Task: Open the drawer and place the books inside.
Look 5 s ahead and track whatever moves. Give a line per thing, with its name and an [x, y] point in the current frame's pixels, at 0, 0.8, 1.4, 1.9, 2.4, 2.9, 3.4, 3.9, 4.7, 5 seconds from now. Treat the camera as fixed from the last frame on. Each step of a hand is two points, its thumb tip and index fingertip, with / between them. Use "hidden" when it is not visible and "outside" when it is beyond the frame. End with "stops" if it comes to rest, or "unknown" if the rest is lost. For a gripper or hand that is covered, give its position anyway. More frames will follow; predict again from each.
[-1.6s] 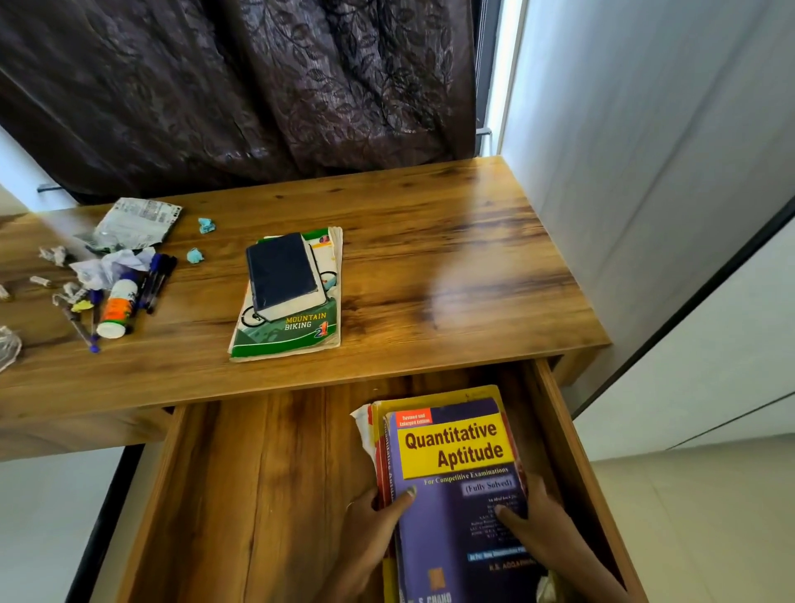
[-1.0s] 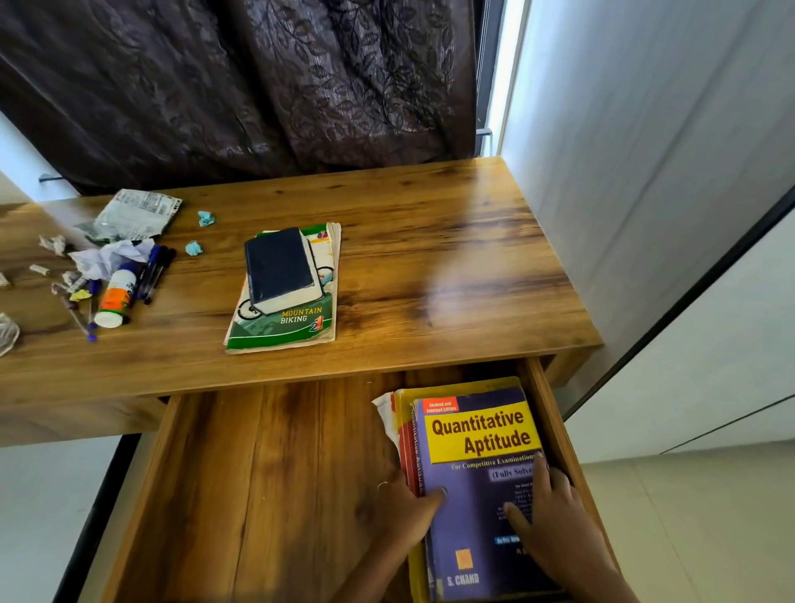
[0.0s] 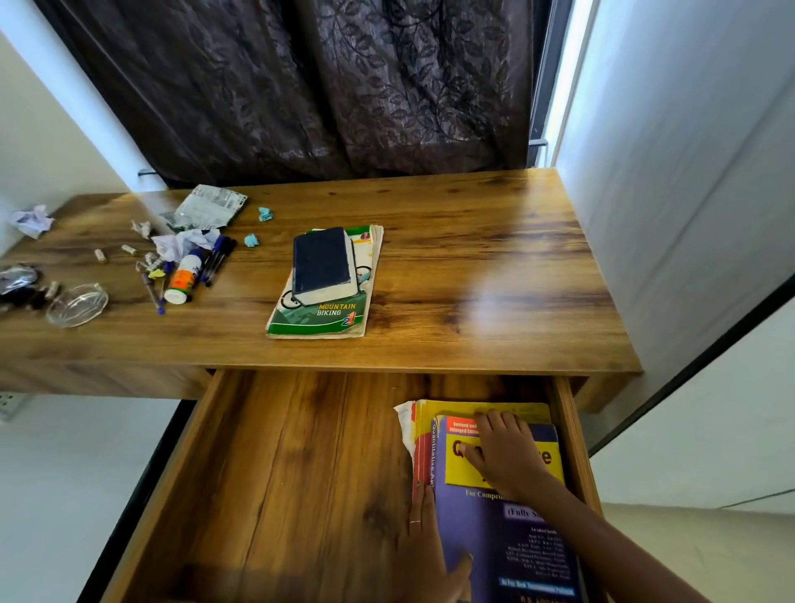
stack of books with purple Quantitative Aptitude cover: [497, 507] [476, 520] stops
small dark blue book: [323, 262] [323, 262] [321, 263] [332, 282] [464, 406] [474, 468] [496, 470] stops
stack of notebooks with green Mountain Biking cover: [327, 288] [327, 288] [320, 284] [326, 290] [335, 300] [338, 304] [347, 377] [344, 375] [324, 433] [343, 498]
left hand: [465, 545]/[420, 476] [342, 430]/[347, 416] [293, 319]/[278, 305] [301, 326]/[291, 318] [308, 342]/[295, 339] [314, 352]/[299, 344] [314, 445]/[311, 427] [306, 417]/[301, 387] [291, 400]/[291, 394] [315, 468]/[308, 458]
right hand: [457, 441]/[474, 414] [381, 381]/[374, 379] [288, 301]/[342, 256] [301, 320]/[350, 272] [417, 483]/[476, 396] [391, 475]/[465, 409] [377, 393]/[412, 386] [377, 425]/[387, 404] [355, 413]/[371, 395] [382, 488]/[393, 469]

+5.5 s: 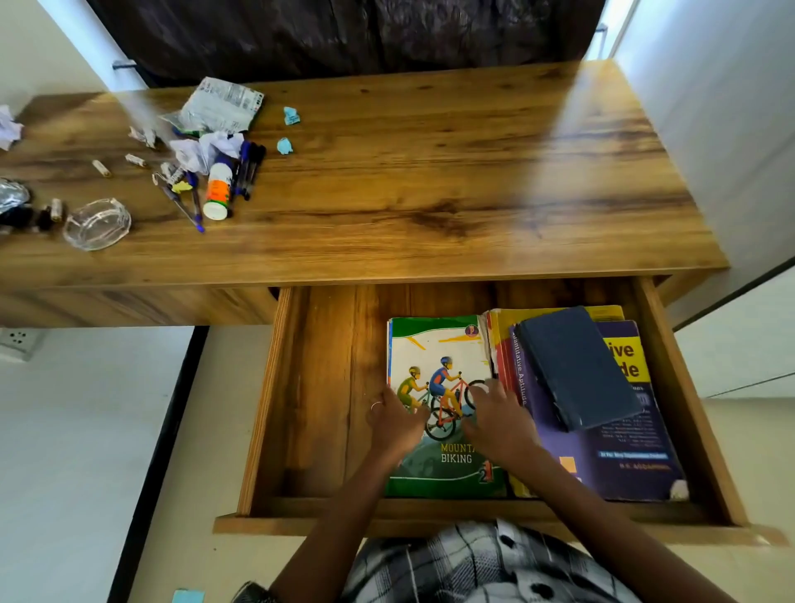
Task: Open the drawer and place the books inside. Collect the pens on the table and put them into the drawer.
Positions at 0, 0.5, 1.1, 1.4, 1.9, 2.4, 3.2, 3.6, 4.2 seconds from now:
small dark blue book: [578, 368] [573, 366] [530, 378] [458, 412] [472, 427] [474, 442] [476, 440] [476, 440] hidden
left hand: [434, 405]/[397, 387] [469, 401]/[428, 360] [490, 394]/[498, 389] [449, 398]/[440, 396] [469, 430]/[448, 399] [463, 454]/[459, 418] [379, 437]/[356, 401] [222, 425]/[217, 381] [95, 428]/[107, 382]
right hand: [465, 414]/[471, 387] [517, 383]/[573, 315] [492, 388]/[551, 324] [465, 424]/[479, 371] [446, 385]/[458, 357] [452, 409]/[461, 370] [405, 423]/[403, 369] [241, 394]/[259, 342] [156, 370]/[181, 329]

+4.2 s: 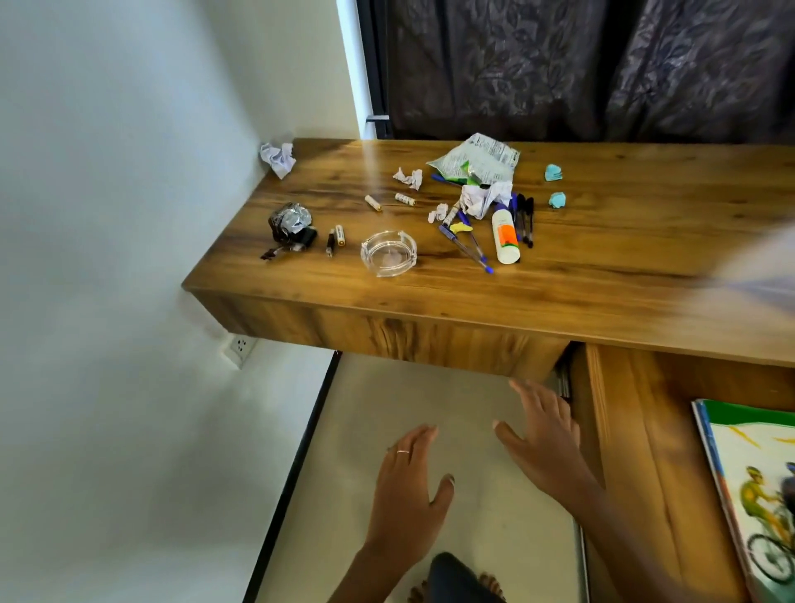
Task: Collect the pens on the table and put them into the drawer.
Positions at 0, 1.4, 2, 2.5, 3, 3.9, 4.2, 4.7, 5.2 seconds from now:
bunch of blue and black pens: [522, 219] [522, 219] [521, 216] [520, 223] [492, 217] [481, 223] [491, 228] [482, 258] [478, 256]
black-capped pen: hidden [511, 223] [511, 223] [511, 232] [511, 241] [542, 208] [518, 200] hidden hidden
white glue bottle with orange label: [504, 234] [550, 201] [574, 212] stops
large crumpled white paper: [486, 198] [533, 175] [572, 157] stops
left hand: [452, 473]/[437, 418] [490, 222]/[495, 206] [494, 229]/[502, 215] [491, 222]/[500, 211] [497, 188]/[505, 203] [492, 184]/[510, 186] [504, 191]/[516, 199] [502, 232]/[518, 234] [501, 226]/[517, 226]
right hand: [495, 416]/[512, 373] [540, 207]/[567, 181] [526, 194]/[545, 178] [518, 212]/[533, 184] [490, 198]/[497, 174] [519, 175]/[520, 153] [512, 168]/[512, 149] [496, 176]/[480, 181] [489, 180]/[467, 193]

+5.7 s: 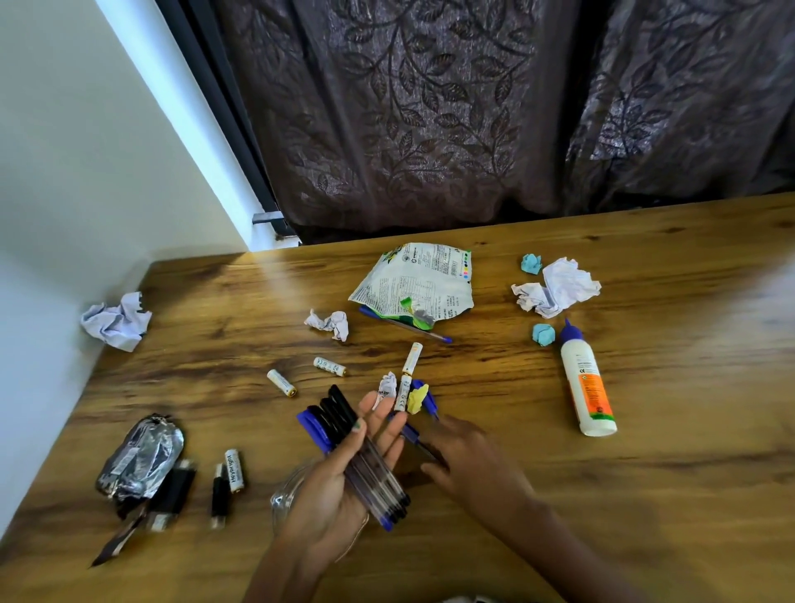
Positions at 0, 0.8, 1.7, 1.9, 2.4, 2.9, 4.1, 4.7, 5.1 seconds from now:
bunch of blue and black pens: [355, 458] [413, 463] [397, 456] [412, 450] [401, 447] [401, 441] [452, 414] [443, 413] [440, 392]
blue-capped pen: [434, 412] hidden [472, 409] [435, 434] hidden hidden hidden hidden hidden
blue-capped pen: [406, 324] [406, 324] [406, 324] [406, 324] [407, 325] [427, 346] hidden hidden hidden
left hand: [376, 424]/[386, 396] [430, 432]/[453, 425] [418, 430]/[424, 405] [432, 426]/[443, 411] [422, 422]/[427, 402] [421, 417]/[424, 398] [483, 417]/[481, 410] [469, 412]/[470, 398] [475, 405]/[478, 380]
right hand: [416, 455]/[409, 424] [420, 434]/[408, 404] [469, 411]/[461, 385] [429, 429]/[418, 406] [453, 351]/[449, 340] [453, 361]/[453, 364] [437, 364]/[438, 385] [409, 378]/[401, 374] [486, 326]/[457, 323]

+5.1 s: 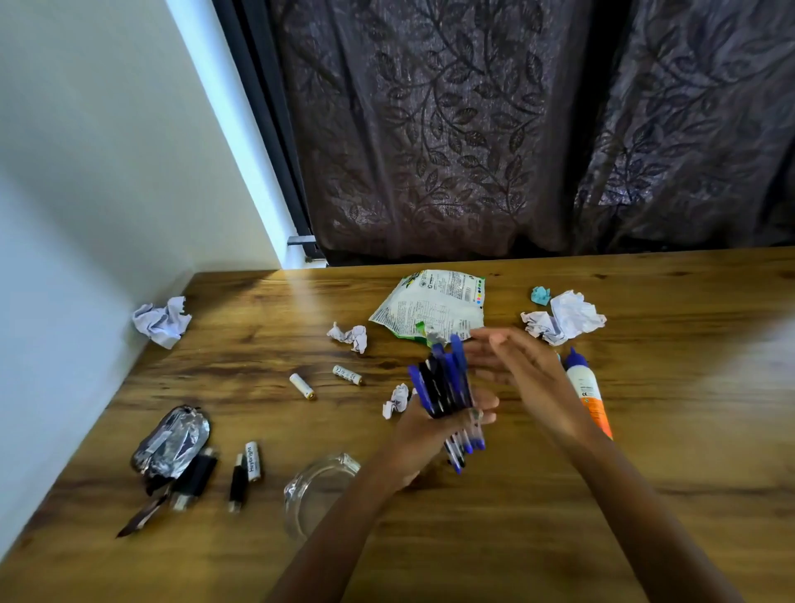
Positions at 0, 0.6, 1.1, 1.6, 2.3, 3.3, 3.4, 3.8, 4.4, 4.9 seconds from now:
bunch of blue and black pens: [448, 400] [449, 548] outside outside outside outside outside outside outside outside
left hand: [480, 414]/[484, 393] outside/[510, 567] outside outside outside outside outside outside outside outside
right hand: [493, 339]/[468, 336] [505, 556]/[477, 552] outside outside outside outside outside outside outside outside

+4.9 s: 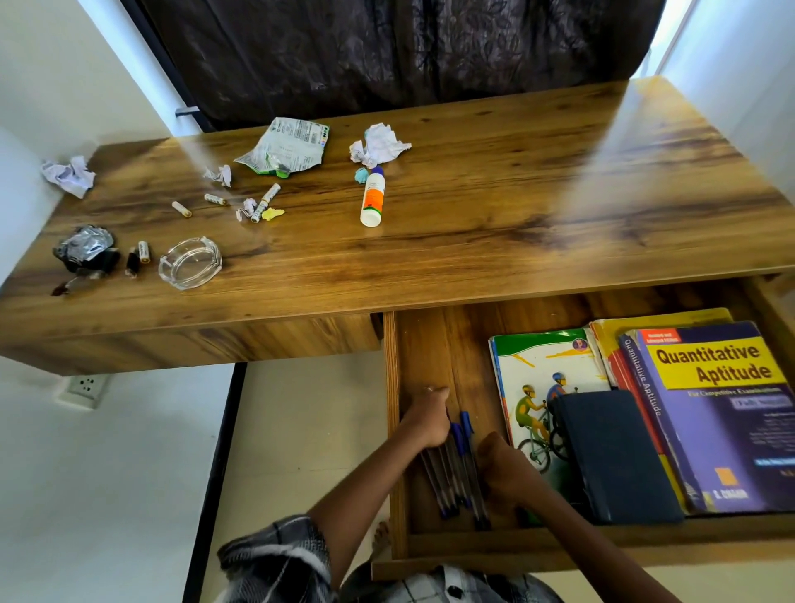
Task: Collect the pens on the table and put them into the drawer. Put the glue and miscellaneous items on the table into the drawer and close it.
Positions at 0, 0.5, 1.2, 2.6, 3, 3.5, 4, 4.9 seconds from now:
white glue bottle with orange label: [373, 198] [373, 198] [373, 198] [372, 191] [382, 215] [463, 311] [501, 427] [501, 457]
left hand: [435, 419]/[446, 381] [439, 425]/[459, 400] [428, 428]/[433, 421] [370, 282]/[341, 257] [370, 279]/[345, 270] [372, 292]/[345, 266] [471, 429]/[465, 387] [464, 436]/[467, 406]
right hand: [482, 467]/[481, 450] [479, 473]/[474, 458] [478, 446]/[461, 412] [347, 221]/[358, 192] [374, 238]/[379, 207] [459, 339]/[456, 316] [494, 454]/[495, 428] [475, 414]/[477, 390]

